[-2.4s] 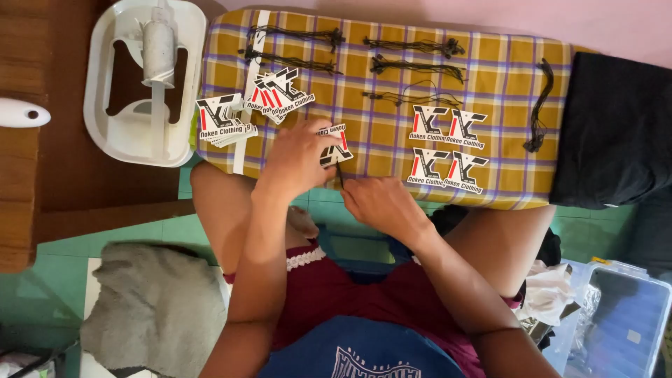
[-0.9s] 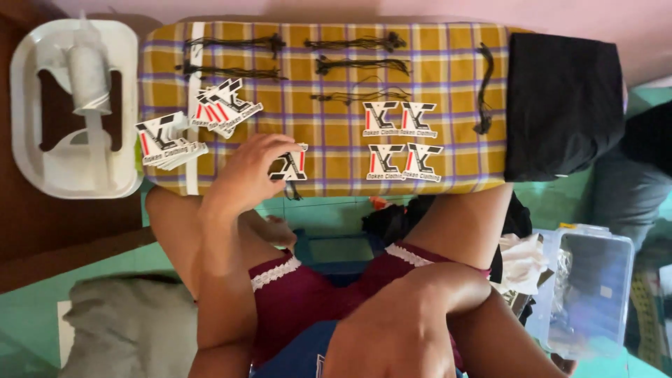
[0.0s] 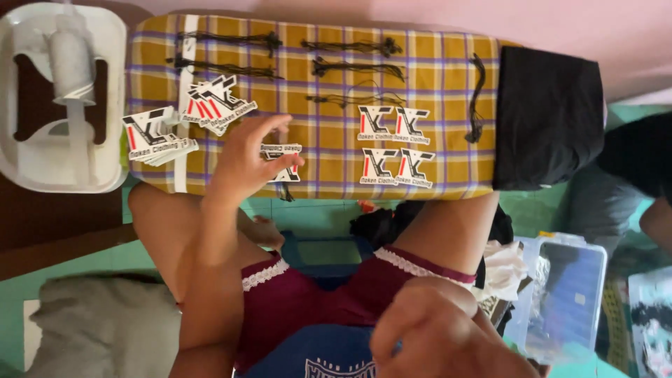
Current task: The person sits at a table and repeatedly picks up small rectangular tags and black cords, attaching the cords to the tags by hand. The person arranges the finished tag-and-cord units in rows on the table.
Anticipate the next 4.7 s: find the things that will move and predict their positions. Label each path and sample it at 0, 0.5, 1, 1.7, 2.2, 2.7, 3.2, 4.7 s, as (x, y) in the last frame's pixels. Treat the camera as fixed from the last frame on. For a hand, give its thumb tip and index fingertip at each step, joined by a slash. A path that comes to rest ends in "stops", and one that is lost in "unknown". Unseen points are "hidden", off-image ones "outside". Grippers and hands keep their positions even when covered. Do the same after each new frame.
Noken Clothing logo tag: (379, 166) (379, 166) (379, 166) (353, 155) (318, 123) (301, 118) (298, 114) (294, 126)
thin black cord: hidden hidden hidden hidden hidden (363, 86) (384, 81) (322, 133)
left hand: (301, 166)/(290, 121) (318, 133)/(315, 116) (308, 140)/(303, 128) (330, 190)/(328, 141) (315, 146)/(321, 117) (294, 129)/(291, 116) (290, 121)/(290, 116) (290, 135)/(289, 139)
right hand: (420, 295)/(424, 307) outside (396, 172)/(392, 157) (343, 178)/(350, 138) (362, 121)/(368, 100) (375, 98)/(385, 96) (395, 76)/(398, 68) (326, 140)/(322, 138)

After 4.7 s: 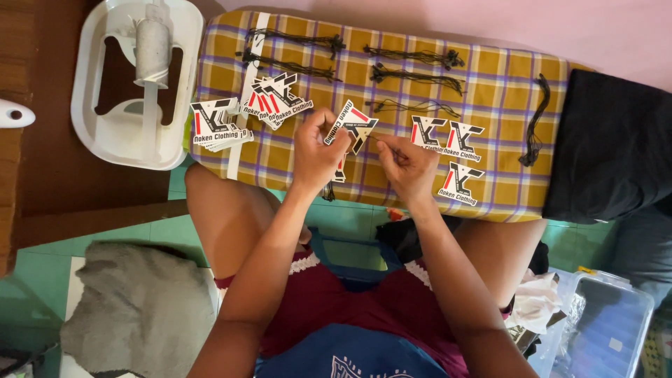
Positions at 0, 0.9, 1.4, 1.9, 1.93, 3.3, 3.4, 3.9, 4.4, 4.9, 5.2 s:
Noken Clothing logo tag: (352, 127) (358, 131) (368, 137) (370, 138) (370, 138) (324, 154) (324, 159) (325, 166) (328, 164) (349, 169) (349, 169)
Noken Clothing logo tag: (426, 133) (426, 133) (426, 133) (426, 133) (426, 133) (426, 133) (426, 133) (426, 133) (426, 133) (414, 144) (418, 143)
thin black cord: (376, 136) (374, 140) (379, 147) (372, 156) (373, 156) (334, 190) (332, 192) (330, 194) (329, 193) (329, 193) hidden
left hand: (347, 135)/(345, 139) (352, 135)/(351, 137) (362, 139)/(369, 136) (363, 137)/(368, 135) (363, 136)/(368, 135) (322, 138)/(327, 129) (318, 143)/(325, 135) (323, 154)/(322, 145) (326, 154)/(324, 148) (334, 148)/(328, 149) (363, 148)/(353, 141)
right hand: (379, 144)/(376, 141) (376, 143)/(374, 143) (377, 143)/(387, 134) (373, 150)/(373, 146) (372, 150)/(373, 146) (345, 208)/(342, 206) (339, 213)/(339, 211) (335, 220)/(341, 222) (388, 185)/(390, 179) (404, 159)/(405, 141) (404, 157)/(409, 121)

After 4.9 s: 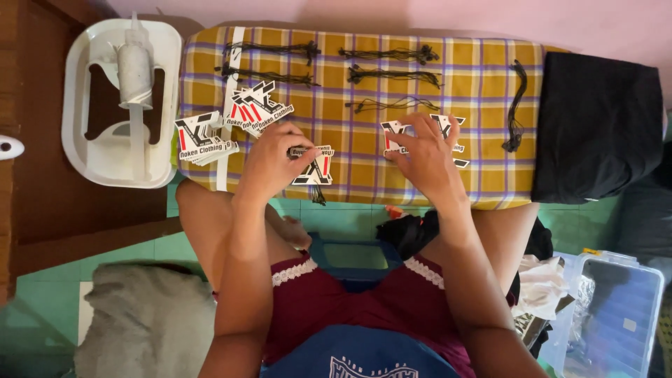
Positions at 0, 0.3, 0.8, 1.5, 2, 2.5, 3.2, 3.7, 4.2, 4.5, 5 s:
Noken Clothing logo tag: (397, 139) (400, 137) (364, 133) (336, 130) (333, 130) (333, 129) (342, 128) (351, 133) stops
thin black cord: hidden hidden hidden (407, 101) (423, 92) (410, 103) (359, 126) (361, 130) stops
left hand: (317, 149)/(312, 150) (345, 146)/(335, 140) (361, 143)/(354, 143) (332, 140)/(326, 142) (332, 137)/(323, 142) (339, 135)/(331, 141) (338, 137)/(333, 140) (350, 145)/(344, 147) (354, 150)/(345, 148) (353, 152)/(342, 152) (352, 152)/(342, 153)
right hand: (390, 154)/(388, 137) (388, 151)/(390, 116) (376, 141)/(389, 130) (442, 107)/(443, 108) (454, 90)/(449, 89) (416, 105)/(416, 98) (360, 130)/(361, 124) (360, 129)/(359, 128) stops

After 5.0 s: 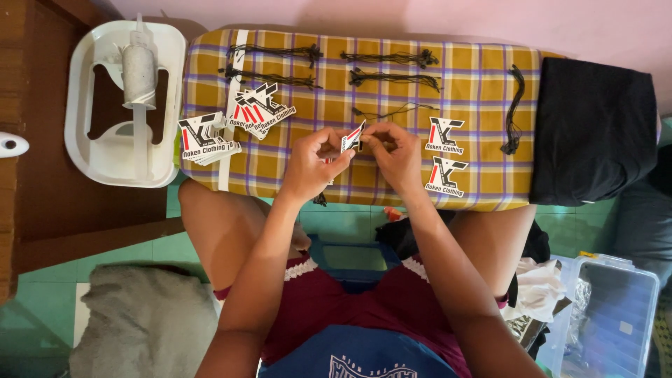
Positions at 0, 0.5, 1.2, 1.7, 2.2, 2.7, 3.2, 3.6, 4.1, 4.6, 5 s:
Noken Clothing logo tag: (353, 138) (357, 137) (347, 139) (333, 136) (316, 128) (306, 120) (293, 130) (301, 164) (307, 168) (309, 170) (317, 170)
thin black cord: (363, 138) hidden hidden (364, 147) (358, 137) (352, 132) (336, 164) (318, 193) stops
left hand: (353, 155)/(343, 156) (348, 140)/(350, 140) (354, 145)/(349, 136) (343, 138)/(337, 130) (324, 129)/(320, 123) (312, 125)/(306, 119) (303, 130)/(300, 114) (310, 156)/(311, 141) (313, 164)/(311, 150) stops
right hand: (361, 134)/(363, 134) (365, 138)/(365, 132) (359, 144)/(371, 139) (360, 145)/(362, 144) (365, 143)/(365, 145) (368, 140)/(370, 144) (343, 182)/(346, 184) (319, 215)/(333, 219) (320, 217)/(334, 225) (388, 174)/(381, 168) (437, 143)/(445, 114)

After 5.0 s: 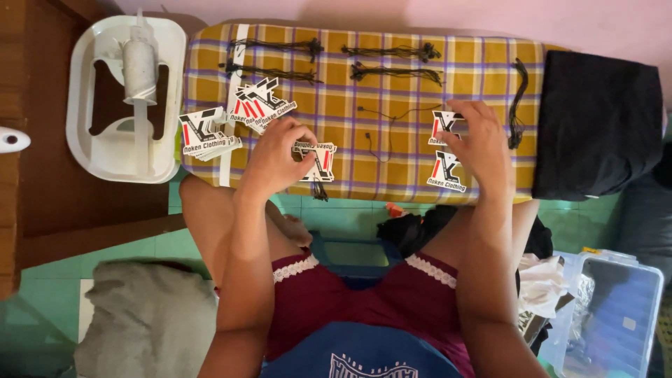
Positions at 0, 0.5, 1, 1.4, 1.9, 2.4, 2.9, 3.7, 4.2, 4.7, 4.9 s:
Noken Clothing logo tag: (446, 128) (383, 127) (319, 133) (318, 125) (329, 125) (346, 128) (349, 136) (357, 133) stops
thin black cord: (371, 147) (372, 148) (373, 149) (368, 143) (358, 134) (358, 134) (361, 137) hidden hidden hidden hidden
left hand: (315, 158)/(313, 149) (369, 156)/(362, 125) (333, 137)/(325, 136) (332, 124)/(327, 117) (337, 129)/(332, 112) (350, 135)/(358, 124) (354, 139)/(366, 127) (357, 141)/(367, 126) (358, 140)/(368, 130) (358, 142)/(364, 136) (356, 141)/(361, 136)
right hand: (439, 138)/(447, 109) (389, 136)/(404, 121) (393, 127)/(387, 121) (384, 125)/(380, 121) (357, 140)/(363, 122) (356, 137)/(362, 137) (359, 139)/(362, 136) (362, 139)/(368, 133) (363, 146)/(373, 139) (356, 149)/(361, 143) (356, 149)/(361, 143)

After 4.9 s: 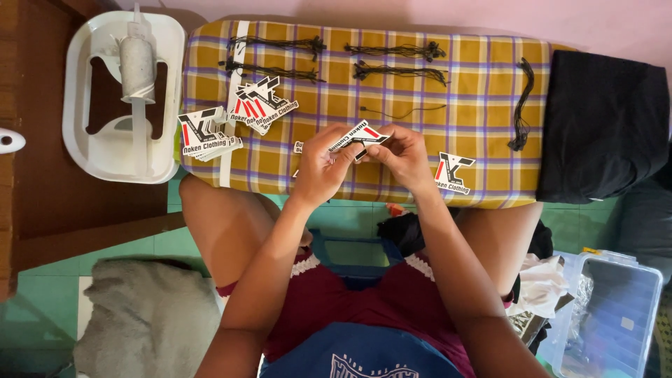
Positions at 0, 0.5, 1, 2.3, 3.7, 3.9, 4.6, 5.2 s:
Noken Clothing logo tag: (359, 139) (350, 134) (328, 125) (313, 157) (314, 162) (313, 162) (315, 164) (323, 164)
Noken Clothing logo tag: (453, 172) (453, 172) (453, 172) (453, 172) (453, 172) (453, 172) (453, 172) (439, 169)
thin black cord: hidden (362, 153) (357, 144) (321, 188) (319, 193) (315, 194) (321, 193) (321, 193)
left hand: (360, 143)/(366, 138) (351, 139)/(356, 133) (329, 131)/(333, 123) (320, 148)/(322, 133) (320, 158)/(315, 144) (318, 158)/(315, 144) (317, 159)/(316, 145) (340, 132)/(331, 135)
right hand: (359, 150)/(364, 144) (357, 150)/(363, 145) (361, 149)/(367, 145) (325, 212)/(341, 216) (327, 196)/(331, 198) (317, 189)/(316, 194) (368, 173)/(364, 165) (432, 174)/(437, 153)

